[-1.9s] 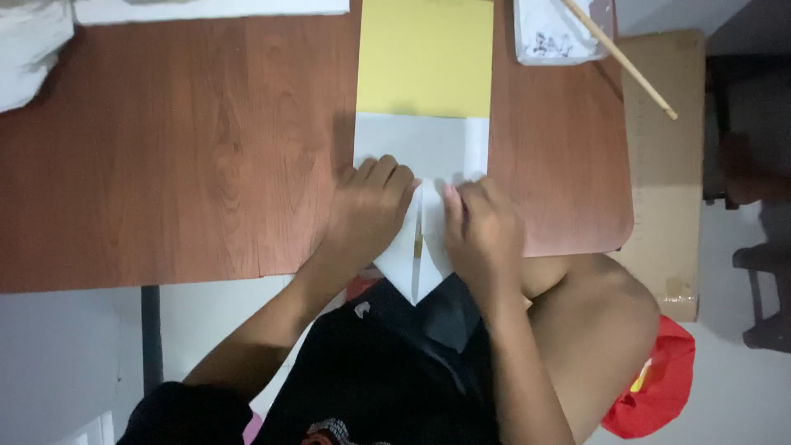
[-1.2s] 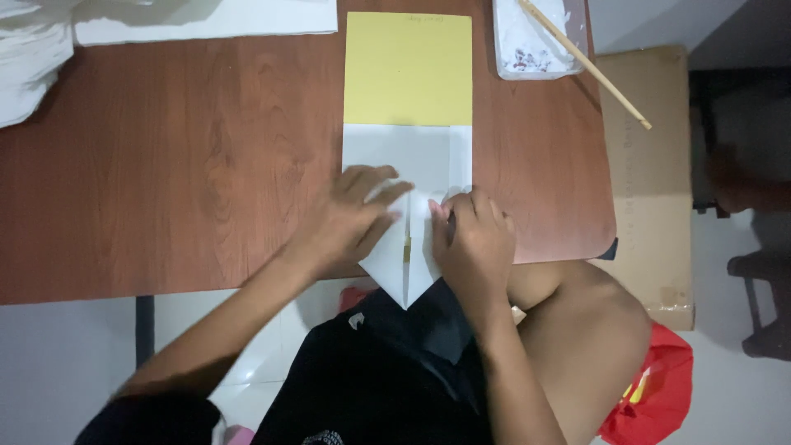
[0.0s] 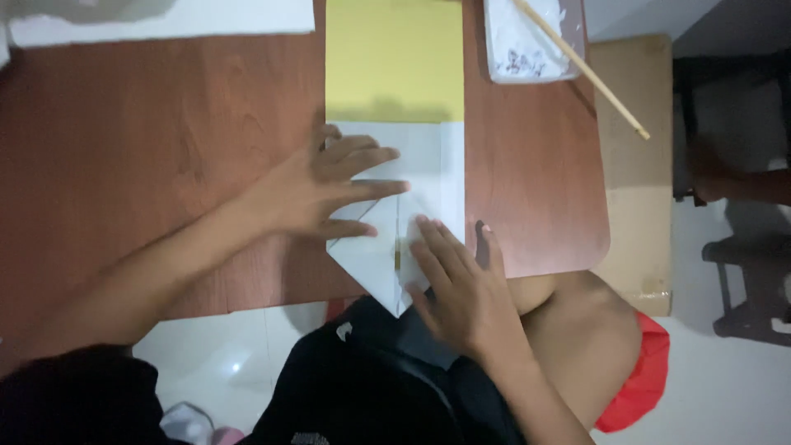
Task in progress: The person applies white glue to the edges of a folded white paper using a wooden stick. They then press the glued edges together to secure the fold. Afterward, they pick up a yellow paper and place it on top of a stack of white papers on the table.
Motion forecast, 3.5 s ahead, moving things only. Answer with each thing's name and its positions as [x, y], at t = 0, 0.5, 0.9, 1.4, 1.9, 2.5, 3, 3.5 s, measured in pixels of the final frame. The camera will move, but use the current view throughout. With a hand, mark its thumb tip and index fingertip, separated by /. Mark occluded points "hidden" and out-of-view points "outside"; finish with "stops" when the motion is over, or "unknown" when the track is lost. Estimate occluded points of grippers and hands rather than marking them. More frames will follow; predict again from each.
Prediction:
wooden glue brush: [569, 53] [569, 53] [569, 53] [640, 6] [628, 44] [572, 152] [556, 145] [557, 163]
left hand: [379, 231]/[405, 189] [369, 238]/[408, 179] [372, 215]/[398, 185] [368, 224]/[398, 191] [368, 224]/[397, 182] [365, 234]/[401, 177] stops
right hand: [408, 288]/[411, 242] [404, 277]/[412, 218] [620, 122]/[589, 123] outside [669, 23]/[640, 42] [649, 102]/[616, 120] [593, 100]/[575, 117] [609, 134]/[593, 136]

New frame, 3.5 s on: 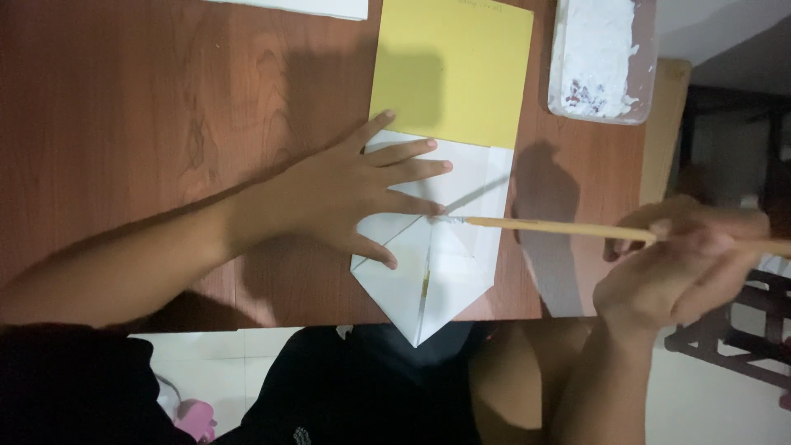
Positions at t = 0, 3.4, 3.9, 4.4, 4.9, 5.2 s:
wooden glue brush: [618, 232] hidden [553, 358] [662, 324] [738, 96] [670, 110]
left hand: [395, 269]/[440, 212] [385, 281]/[435, 215] stops

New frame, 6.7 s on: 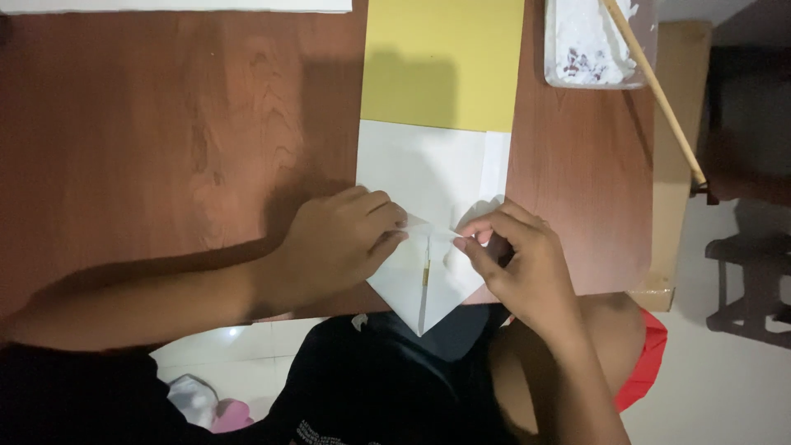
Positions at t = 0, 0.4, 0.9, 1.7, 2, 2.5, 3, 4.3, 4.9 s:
wooden glue brush: [645, 68] [645, 68] [645, 68] [645, 68] [645, 68] [645, 68] [645, 68] [645, 68] [780, 55]
folded white paper bag with yellow insert: [433, 153] [433, 153] [435, 155] [439, 159] [441, 160] [442, 161] [442, 159] [439, 165] [434, 128]
left hand: [397, 230]/[393, 229] [392, 227]/[384, 235] [388, 237]/[379, 245] [393, 250]/[384, 249] [415, 256]/[394, 248] [422, 270]/[395, 248] [416, 265]/[388, 249] [404, 269]/[431, 263] [398, 229]/[432, 211]
right hand: [460, 241]/[459, 236] [464, 239]/[458, 235] [476, 246]/[467, 255] [468, 257]/[463, 265] [459, 270]/[460, 264] [437, 261]/[457, 250] [429, 286]/[458, 237] [672, 129]/[647, 121] outside

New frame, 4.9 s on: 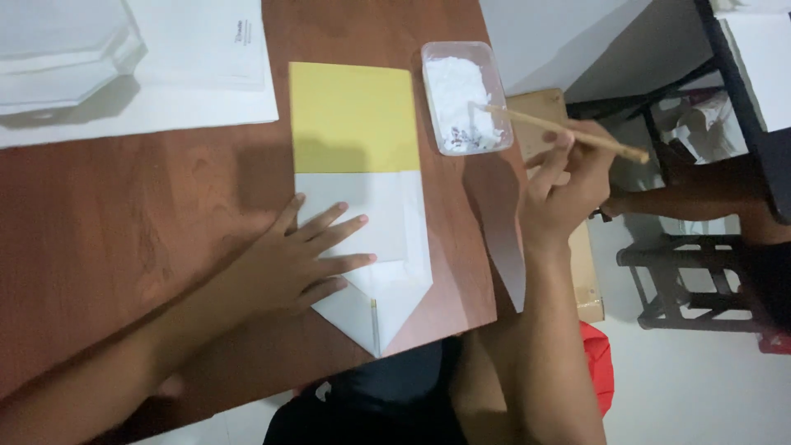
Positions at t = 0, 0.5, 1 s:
wooden glue brush: [554, 127] [577, 145] [588, 172]
left hand: [346, 286]/[372, 265] [326, 281]/[368, 262] [342, 268]/[369, 244]
right hand: [582, 136]/[574, 123] [601, 148]/[592, 145] [650, 188]/[636, 188]

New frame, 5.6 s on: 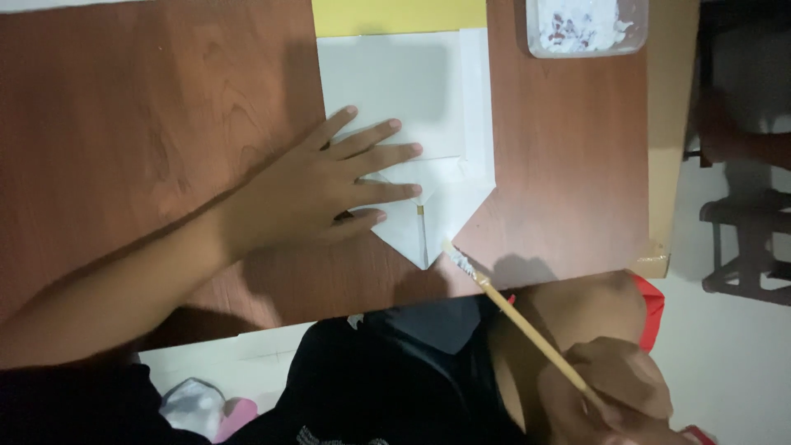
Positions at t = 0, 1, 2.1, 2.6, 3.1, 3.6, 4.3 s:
wooden glue brush: [550, 351] [668, 306] [616, 16] stops
left hand: [383, 212]/[415, 194] [386, 222]/[425, 194] [386, 213]/[413, 180] [386, 211]/[402, 191] [388, 215]/[400, 189] [390, 222]/[398, 190] [389, 232]/[393, 225]
right hand: [618, 415]/[625, 429] [744, 370]/[730, 351] [609, 96]/[603, 79] [442, 282]/[441, 272] [431, 264]/[437, 268] [434, 258]/[451, 281] [443, 253]/[439, 250]

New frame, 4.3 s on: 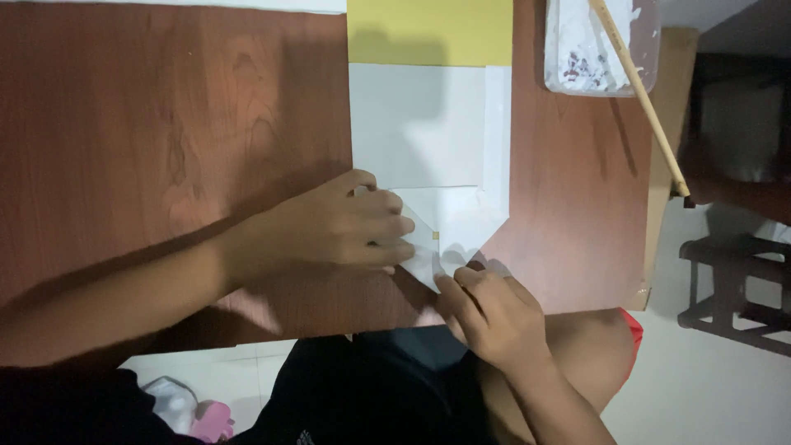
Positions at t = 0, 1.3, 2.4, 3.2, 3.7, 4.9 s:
left hand: [399, 259]/[404, 252] [400, 247]/[419, 255] [395, 247]/[424, 255] [401, 257]/[435, 258] [425, 259]/[431, 245] [426, 266]/[426, 248]
right hand: [448, 283]/[445, 280] [460, 288]/[450, 284] [466, 294]/[450, 295] [462, 290]/[452, 297] [471, 278]/[457, 294] [462, 239]/[455, 238]

